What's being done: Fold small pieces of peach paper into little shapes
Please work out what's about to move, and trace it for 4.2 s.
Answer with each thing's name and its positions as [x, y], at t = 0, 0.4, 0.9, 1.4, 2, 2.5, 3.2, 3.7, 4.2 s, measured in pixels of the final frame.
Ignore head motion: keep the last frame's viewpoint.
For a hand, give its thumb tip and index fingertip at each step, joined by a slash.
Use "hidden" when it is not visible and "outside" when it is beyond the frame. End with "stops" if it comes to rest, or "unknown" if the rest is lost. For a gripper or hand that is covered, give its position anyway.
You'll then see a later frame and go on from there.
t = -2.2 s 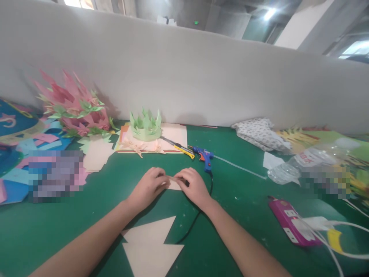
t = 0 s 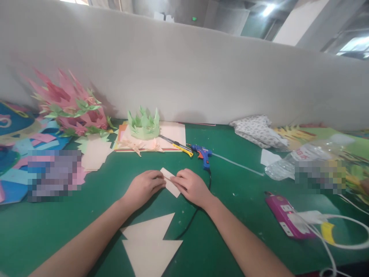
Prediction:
left hand: [165, 184]/[165, 186] [166, 182]/[168, 180] [166, 182]/[169, 179] [167, 181]/[168, 181] [169, 183]/[171, 184] [172, 184]/[172, 185] [173, 185]/[176, 186] [174, 185]/[175, 188] [171, 198]/[179, 189]
right hand: [175, 183]/[169, 180] [174, 183]/[171, 184] [173, 190]/[172, 186] [174, 190]/[173, 188] [180, 187]/[173, 174] [183, 183]/[173, 173] [182, 183]/[172, 177] [181, 180]/[173, 176] [177, 180]/[168, 174]

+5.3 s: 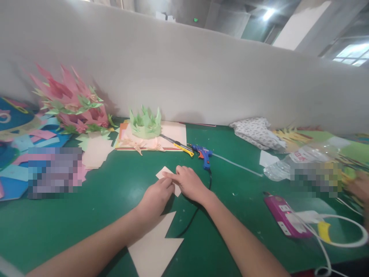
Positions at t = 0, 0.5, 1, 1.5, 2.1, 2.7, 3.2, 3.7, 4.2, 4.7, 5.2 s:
small folded peach paper: [168, 178] [168, 178] [168, 178] [169, 179] [174, 181] [172, 180] [171, 186] [177, 173] [170, 179] [168, 176] [166, 177]
left hand: [166, 196]/[171, 195] [167, 196]/[173, 197] [173, 184]/[175, 188] [171, 186]/[172, 191] [173, 183]/[173, 188] [166, 174]/[165, 168] [174, 178]/[172, 182] [167, 167]/[169, 167] [172, 177]/[172, 175] [171, 174]/[170, 167] [170, 172]/[171, 167]
right hand: [175, 178]/[163, 173] [175, 177]/[163, 173] [176, 177]/[167, 171] [177, 175]/[168, 170] [195, 177]/[188, 185] [178, 176]/[176, 174] [177, 175]/[176, 176] [187, 166]/[184, 166] [184, 170]/[180, 160] [177, 181]/[169, 182] [172, 183]/[170, 185]

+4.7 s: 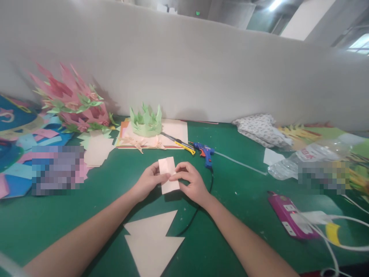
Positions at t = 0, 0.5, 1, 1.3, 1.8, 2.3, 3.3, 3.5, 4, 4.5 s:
small folded peach paper: [169, 175] [166, 176] [168, 179] [170, 177] [171, 179] [172, 180] [171, 175] [174, 170] [177, 171] [175, 177]
left hand: [171, 173]/[171, 166] [171, 171]/[172, 166] [173, 176]/[173, 171] [170, 168]/[173, 171] [173, 174]/[174, 173] [173, 176]/[172, 175] [165, 167]/[164, 171] [168, 167]/[166, 172] [170, 169]/[167, 175] [169, 172]/[168, 177]
right hand: [178, 180]/[170, 181] [173, 182]/[170, 183] [171, 180]/[177, 183] [173, 178]/[180, 180] [174, 176]/[178, 178] [176, 175]/[177, 176] [170, 186]/[174, 170] [176, 177]/[174, 168] [181, 170]/[174, 165] [179, 171]/[175, 168]

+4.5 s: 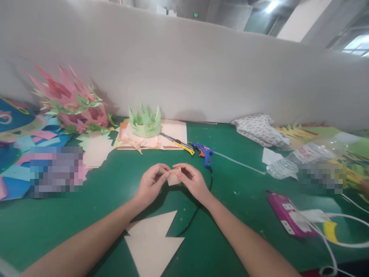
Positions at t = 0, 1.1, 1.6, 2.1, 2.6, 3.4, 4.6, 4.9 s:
small folded peach paper: [174, 177] [176, 180] [174, 177] [172, 174] [172, 170] [174, 174] [176, 169] [174, 167]
left hand: [168, 173]/[167, 177] [172, 175]/[170, 179] [169, 170]/[166, 175] [167, 168]/[162, 173] [174, 173]/[169, 169] [170, 181]/[171, 176] [167, 178]/[168, 173] [167, 177]/[162, 173]
right hand: [179, 171]/[175, 168] [179, 170]/[177, 172] [178, 172]/[177, 174] [177, 172]/[177, 176] [175, 173]/[179, 174] [175, 180]/[172, 177] [180, 177]/[179, 178] [180, 176]/[182, 172]

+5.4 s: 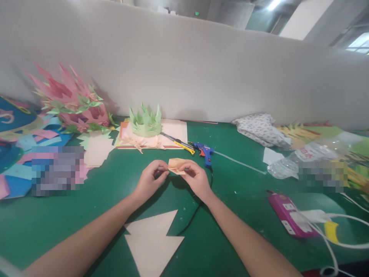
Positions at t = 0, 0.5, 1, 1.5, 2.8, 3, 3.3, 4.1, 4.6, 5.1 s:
small folded peach paper: [176, 166] [176, 171] [175, 168] [176, 166] [176, 169] [176, 169] [175, 170] [169, 174] [166, 170] [171, 169]
right hand: [180, 172]/[180, 173] [178, 174]/[174, 171] [177, 171]/[174, 172] [176, 173]/[179, 175] [178, 170]/[182, 167] [178, 169]/[181, 169] [178, 171]/[181, 170] [176, 174]/[178, 174] [173, 179]/[169, 174] [176, 173]/[175, 175]

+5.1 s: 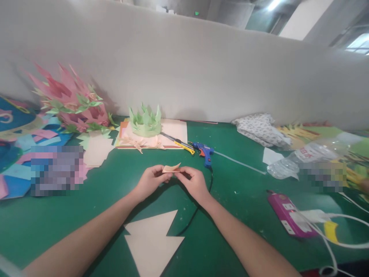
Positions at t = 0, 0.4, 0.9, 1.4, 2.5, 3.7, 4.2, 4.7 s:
left hand: [173, 175]/[173, 173] [173, 174]/[173, 175] [170, 170]/[164, 168] [168, 169]/[165, 169] [167, 168]/[162, 166] [173, 172]/[175, 175] [170, 172]/[173, 169] [170, 171]/[168, 170]
right hand: [176, 173]/[174, 175] [176, 173]/[177, 176] [177, 171]/[180, 176] [177, 171]/[180, 177] [175, 173]/[180, 179] [177, 175]/[181, 179] [180, 171]/[178, 171] [178, 172]/[176, 170]

